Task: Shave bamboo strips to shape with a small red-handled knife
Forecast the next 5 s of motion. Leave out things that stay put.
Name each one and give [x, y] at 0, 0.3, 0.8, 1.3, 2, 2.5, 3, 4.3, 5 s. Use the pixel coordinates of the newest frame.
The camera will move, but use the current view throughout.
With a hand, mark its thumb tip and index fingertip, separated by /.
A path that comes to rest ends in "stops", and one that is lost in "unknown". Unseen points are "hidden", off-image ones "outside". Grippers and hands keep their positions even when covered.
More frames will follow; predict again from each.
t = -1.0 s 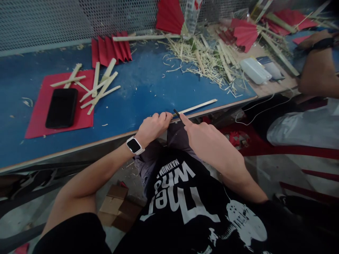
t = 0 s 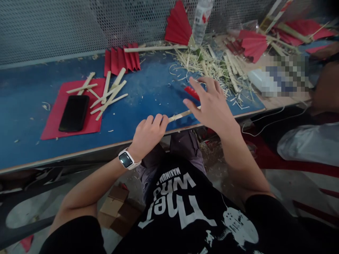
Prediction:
red-handled utility knife: [192, 92] [195, 79] [195, 79] [195, 79] [195, 79] [195, 79] [195, 79] [194, 83] [195, 78]
long bamboo strip: [185, 114] [198, 116] [156, 81] [172, 82] [159, 91] [159, 91] [159, 93] [173, 72] [163, 51]
left hand: [163, 123]/[164, 121] [164, 123]/[162, 121] [156, 82]/[151, 92] [156, 92]/[155, 101] [158, 92]/[156, 102] [159, 92]/[158, 102] [160, 94]/[157, 103] [154, 90]/[151, 94] [151, 81]/[147, 83]
right hand: [186, 100]/[187, 83] [175, 119]/[176, 123] [159, 80]/[160, 86] [156, 91]/[160, 96] [154, 91]/[160, 98] [154, 89]/[160, 98] [156, 91]/[160, 100] [195, 86]/[197, 83] [194, 86]/[196, 86]

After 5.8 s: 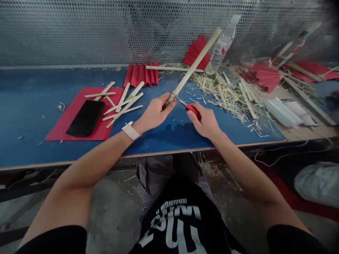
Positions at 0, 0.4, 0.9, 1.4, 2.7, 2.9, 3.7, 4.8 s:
red-handled utility knife: [190, 108] [188, 107] [196, 109] [191, 113] [188, 109] [186, 110] [197, 105] [180, 101]
long bamboo strip: [195, 65] [196, 68] [197, 86] [207, 67] [203, 72] [201, 76] hidden [199, 48]
left hand: [176, 101]/[174, 106] [173, 101]/[174, 106] [169, 103]/[169, 106] [178, 100]/[176, 110] [176, 97]/[171, 111] [175, 101]/[170, 113] unknown
right hand: [186, 111]/[186, 110] [188, 108]/[188, 115] [196, 110]/[194, 118] [191, 113]/[187, 120] [190, 108]/[190, 120] [189, 108]/[190, 121] [197, 104]/[194, 116] [176, 101]/[179, 105]

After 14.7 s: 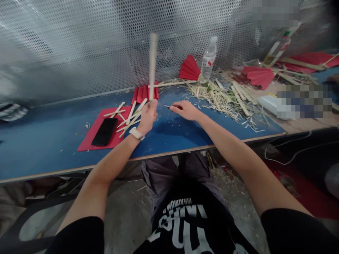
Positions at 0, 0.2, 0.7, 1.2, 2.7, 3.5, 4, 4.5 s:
red-handled utility knife: [172, 107] [181, 98] [181, 110] stops
long bamboo strip: [138, 69] [132, 67] [184, 85] [188, 90] [197, 83] [189, 81] [188, 80] [189, 85]
short bamboo strip: hidden hidden hidden hidden [162, 114] [145, 106] [150, 113] [149, 94]
right hand: [169, 107]/[173, 113] [178, 99]/[181, 105] [169, 103]/[168, 103] [166, 104]/[171, 111] [175, 95]/[176, 101] [173, 100]/[175, 107] stops

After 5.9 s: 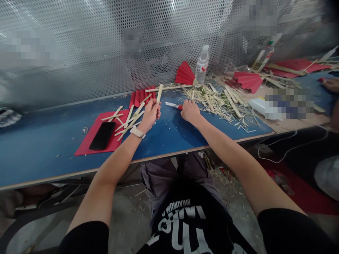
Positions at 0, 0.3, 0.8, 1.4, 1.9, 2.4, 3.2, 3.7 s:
red-handled utility knife: [179, 107] [179, 94] [173, 98] [186, 87] [171, 100] [170, 100] [168, 99] [162, 101]
short bamboo strip: [158, 97] [154, 100] [159, 101] [161, 102] [159, 103] [169, 108] [154, 107] [151, 102]
left hand: [159, 100]/[160, 104] [155, 99]/[159, 104] [158, 101]/[161, 109] [161, 107]/[162, 112] [163, 102]/[161, 110] [166, 106]/[164, 114] [153, 97]/[158, 103] [151, 102]/[155, 107]
right hand: [180, 110]/[181, 105] [180, 99]/[181, 100] [174, 101]/[178, 100] [189, 89]/[190, 93] [170, 102]/[172, 104] unknown

